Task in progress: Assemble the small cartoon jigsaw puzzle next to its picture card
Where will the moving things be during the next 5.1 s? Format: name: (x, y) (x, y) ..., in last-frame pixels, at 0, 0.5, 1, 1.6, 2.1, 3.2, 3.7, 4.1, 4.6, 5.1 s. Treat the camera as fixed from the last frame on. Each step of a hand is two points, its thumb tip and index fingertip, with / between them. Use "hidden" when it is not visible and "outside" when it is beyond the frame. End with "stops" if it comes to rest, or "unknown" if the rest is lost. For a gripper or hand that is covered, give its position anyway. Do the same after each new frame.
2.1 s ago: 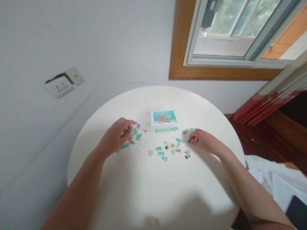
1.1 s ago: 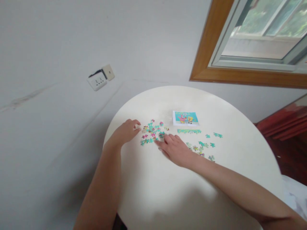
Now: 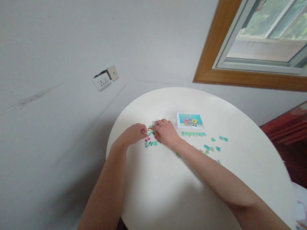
left hand: (146, 135)/(146, 135) (141, 137)/(143, 136) (143, 131)/(142, 128) (141, 129)/(143, 131) (141, 128)/(143, 128) (161, 138)/(159, 134) (152, 140)/(151, 140) (163, 130)/(163, 126) (160, 127)/(164, 121) (160, 126)/(163, 124)
right hand: (157, 132)/(153, 130) (155, 133)/(152, 134) (158, 133)/(156, 133) (151, 129)/(148, 131) (167, 123)/(163, 123) (243, 132)/(241, 129) (240, 132)/(239, 130) stops

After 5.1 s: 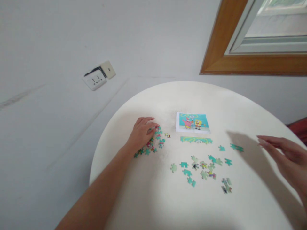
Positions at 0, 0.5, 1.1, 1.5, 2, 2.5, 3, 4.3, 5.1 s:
left hand: (155, 129)/(159, 126) (158, 129)/(158, 127) (156, 126)/(154, 126) (146, 134)/(150, 134) (149, 146)/(151, 144) (141, 139)/(141, 139) (134, 131)/(137, 127) (161, 145)/(164, 143) (175, 168)/(177, 166)

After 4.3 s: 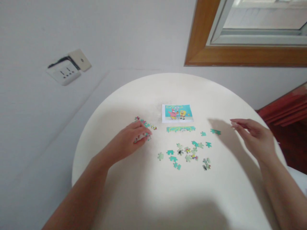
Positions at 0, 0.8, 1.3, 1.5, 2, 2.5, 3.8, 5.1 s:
left hand: (146, 137)/(149, 136) (161, 158)/(163, 155) (161, 154)/(164, 153) (160, 154)/(162, 153) (160, 153)/(162, 153) stops
right hand: (234, 125)/(231, 122) (233, 124)/(231, 121) (234, 124)/(231, 121) (235, 124)/(231, 121) (234, 124)/(230, 121) (234, 124)/(230, 121) (233, 125)/(230, 121) (204, 135)/(205, 133)

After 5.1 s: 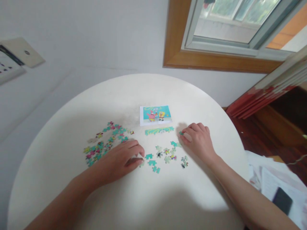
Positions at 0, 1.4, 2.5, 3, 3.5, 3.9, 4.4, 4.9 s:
teal jigsaw piece: (156, 169) (156, 169) (166, 154) (175, 129) stops
teal jigsaw piece: (181, 133) hidden (188, 135) stops
right hand: (182, 135)/(183, 134) (187, 139)/(184, 136) (173, 154)/(169, 153) (178, 127)/(173, 130) (178, 128)/(172, 127) (180, 123)/(175, 129) (179, 124)/(175, 129) (178, 129)/(175, 128)

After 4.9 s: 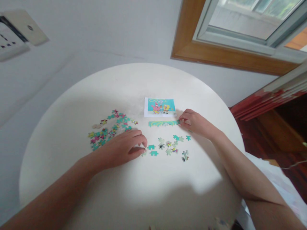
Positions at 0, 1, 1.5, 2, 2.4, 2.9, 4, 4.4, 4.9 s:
teal jigsaw piece: (178, 121) (179, 121) (180, 122) (178, 122) (178, 121) (180, 123) (193, 125) stops
right hand: (181, 123)/(178, 122) (183, 123)/(178, 120) (184, 125)/(180, 122) (181, 123)/(180, 122) (181, 121)/(179, 123) (183, 122)/(179, 123) (194, 131)/(192, 131) (193, 130)/(188, 129) (191, 128)/(187, 128)

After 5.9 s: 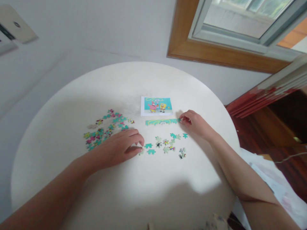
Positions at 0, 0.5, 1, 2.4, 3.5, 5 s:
right hand: (185, 122)/(179, 121) (184, 122)/(178, 120) (182, 120)/(178, 120) (187, 116)/(183, 117) (191, 125)/(188, 123) (191, 127)/(186, 126)

